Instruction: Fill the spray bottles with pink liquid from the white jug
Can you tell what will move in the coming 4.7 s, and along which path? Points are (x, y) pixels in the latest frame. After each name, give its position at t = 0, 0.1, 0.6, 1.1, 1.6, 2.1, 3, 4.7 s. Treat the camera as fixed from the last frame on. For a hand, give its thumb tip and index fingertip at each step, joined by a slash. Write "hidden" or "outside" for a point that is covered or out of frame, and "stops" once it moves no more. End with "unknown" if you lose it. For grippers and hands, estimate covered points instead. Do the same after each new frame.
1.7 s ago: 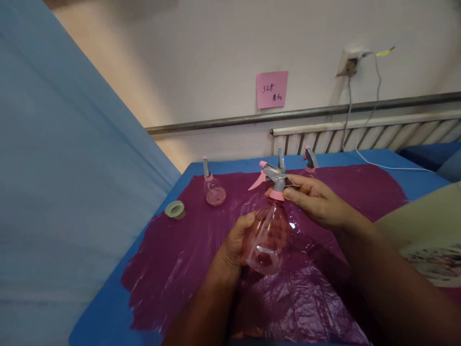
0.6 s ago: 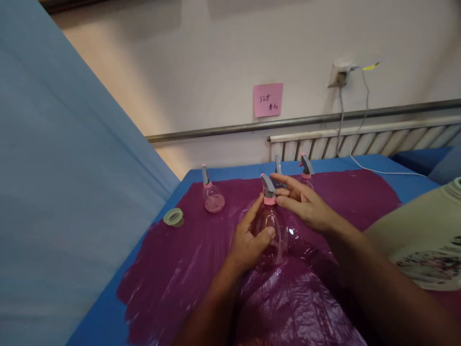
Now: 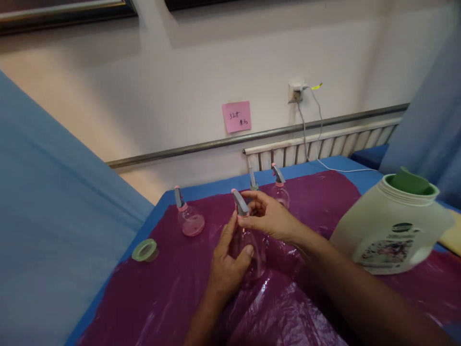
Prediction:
pink spray bottle with trigger head: (249, 248) (250, 247) (251, 246) (251, 248) (247, 247) (240, 239) (228, 207) (231, 206)
left hand: (249, 245)/(235, 213) (249, 244)/(234, 213) (250, 246)/(236, 214) (250, 244)/(232, 212) (251, 244)/(229, 213) (240, 239)/(221, 216) (204, 228)/(198, 219) unknown
right hand: (237, 223)/(239, 195) (238, 220)/(238, 193) (238, 224)/(237, 198) (242, 220)/(235, 194) (240, 220)/(236, 195) (238, 222)/(238, 215) (232, 205)/(233, 192) (360, 310)/(349, 304)

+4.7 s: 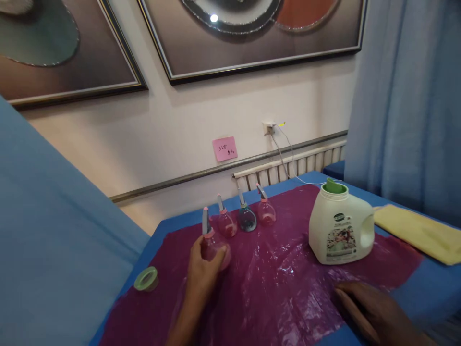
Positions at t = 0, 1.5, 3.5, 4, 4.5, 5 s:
clear pink spray bottle body: hidden (266, 280) (265, 271) (269, 273) stops
grey and pink spray head: hidden (264, 247) (264, 251) (278, 230) (276, 237) outside
right hand: (339, 298)/(333, 296) (261, 264)/(262, 246) (263, 255)/(259, 247) (267, 238)/(266, 224) (264, 254)/(258, 228) outside

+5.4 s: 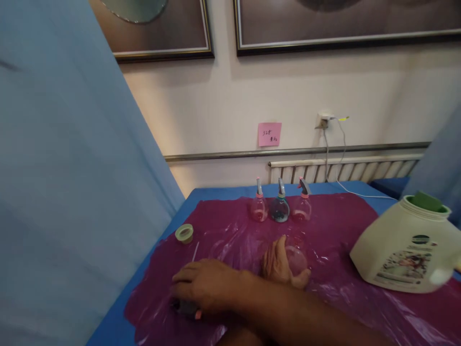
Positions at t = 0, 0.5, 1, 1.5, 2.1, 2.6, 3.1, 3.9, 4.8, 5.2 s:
clear pink spray bottle body: (294, 260) (289, 251) (285, 246) (288, 247) (286, 247) (278, 240) (265, 239) stops
grey and pink spray head: (187, 308) (193, 296) (193, 296) (193, 296) (193, 296) (193, 296) (193, 296) hidden hidden hidden
white jug with green spout: (407, 246) (407, 246) (398, 242) (400, 243) (365, 237) (351, 236) (345, 236) (341, 241) stops
left hand: (306, 279)/(287, 237) (298, 263)/(275, 233) (293, 256)/(272, 228) (295, 258)/(274, 229) (293, 257)/(274, 230) (285, 248)/(266, 222) (268, 248)/(260, 218) (251, 252)/(265, 224) (249, 248)/(265, 225) (250, 244)/(263, 225)
right hand: (183, 318)/(172, 299) (373, 297)/(364, 280) (440, 249)/(443, 234) (433, 238)/(422, 233) (385, 220)/(375, 217) (363, 213)/(366, 217) (350, 211)/(356, 216) (344, 219)/(341, 218) stops

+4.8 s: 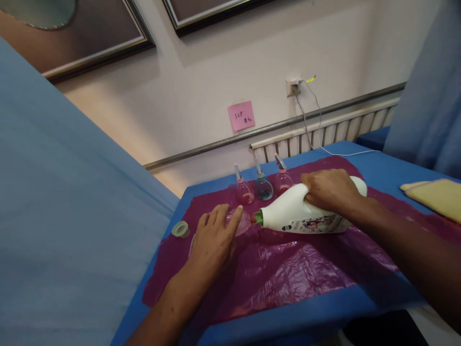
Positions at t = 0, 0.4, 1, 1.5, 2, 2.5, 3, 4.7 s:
clear pink spray bottle body: (242, 223) (243, 221) (247, 219) (247, 220) (250, 222) (253, 221) (256, 220) (271, 224)
white jug with green spout: (308, 209) (308, 208) (308, 208) (308, 208) (309, 209) (308, 209) (311, 206) (370, 194)
left hand: (228, 233)/(240, 210) (228, 230)/(238, 210) (230, 228)/(242, 209) (232, 226)/(244, 207) (236, 219)/(251, 206) (248, 218)/(258, 212) (240, 213)/(255, 203) (277, 233)/(262, 210)
right hand: (310, 190)/(307, 187) (310, 189)/(308, 187) (310, 189)/(308, 187) (309, 189)/(308, 187) (310, 189)/(308, 186) (308, 191)/(307, 188) (314, 186)/(313, 184) (304, 250)/(296, 242)

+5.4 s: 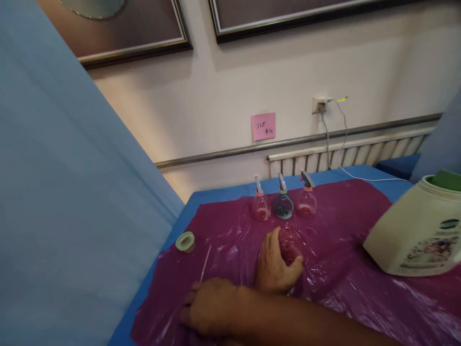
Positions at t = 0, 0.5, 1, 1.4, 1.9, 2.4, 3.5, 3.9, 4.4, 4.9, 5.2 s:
clear pink spray bottle body: (289, 246) (287, 246) (283, 243) (287, 244) (287, 243) (292, 250) (292, 258) (292, 257) (291, 255) (291, 251) (291, 251)
grey and pink spray head: (190, 306) (201, 278) (304, 195) (318, 178) (290, 203) (295, 206) (300, 203) (300, 202) (296, 203) (291, 207) (293, 209)
left hand: (298, 261)/(281, 229) (292, 259)/(278, 228) (293, 253)/(276, 222) (292, 252)/(282, 224) (293, 253)/(274, 222) (296, 251)/(281, 226) (280, 246)/(292, 234) (279, 246)/(292, 232) (281, 244)/(292, 233) (296, 250)/(282, 222) (297, 256)/(284, 223)
right hand: (191, 325)/(193, 324) (178, 330)/(185, 312) (294, 202)/(290, 183) (308, 191)/(301, 175) (284, 213)/(284, 211) (296, 222)/(286, 219) (302, 214)/(288, 215) (300, 215)/(289, 218) (296, 219)/(285, 220) (290, 219)/(290, 214) (289, 227)/(287, 215)

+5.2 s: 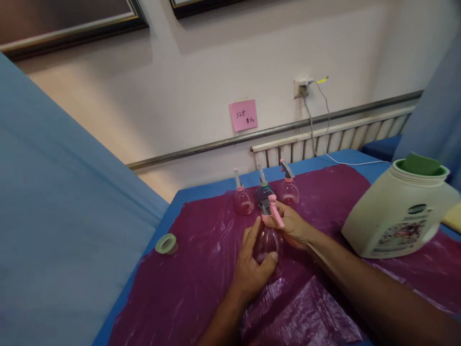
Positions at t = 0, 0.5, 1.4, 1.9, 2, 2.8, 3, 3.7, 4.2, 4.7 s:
clear pink spray bottle body: (268, 249) (265, 247) (265, 247) (263, 245) (262, 244) (261, 244) (259, 242) (262, 244) stops
left hand: (274, 253)/(262, 220) (269, 252)/(262, 218) (267, 253)/(259, 217) (264, 250)/(257, 217) stops
right hand: (263, 227)/(265, 212) (269, 216)/(265, 214) (268, 222)/(265, 218) (265, 217)/(260, 215) (264, 221)/(262, 217) (261, 221)/(259, 217) (266, 217)/(259, 214) (265, 218)/(260, 213) (261, 222)/(261, 214) (266, 223)/(261, 215)

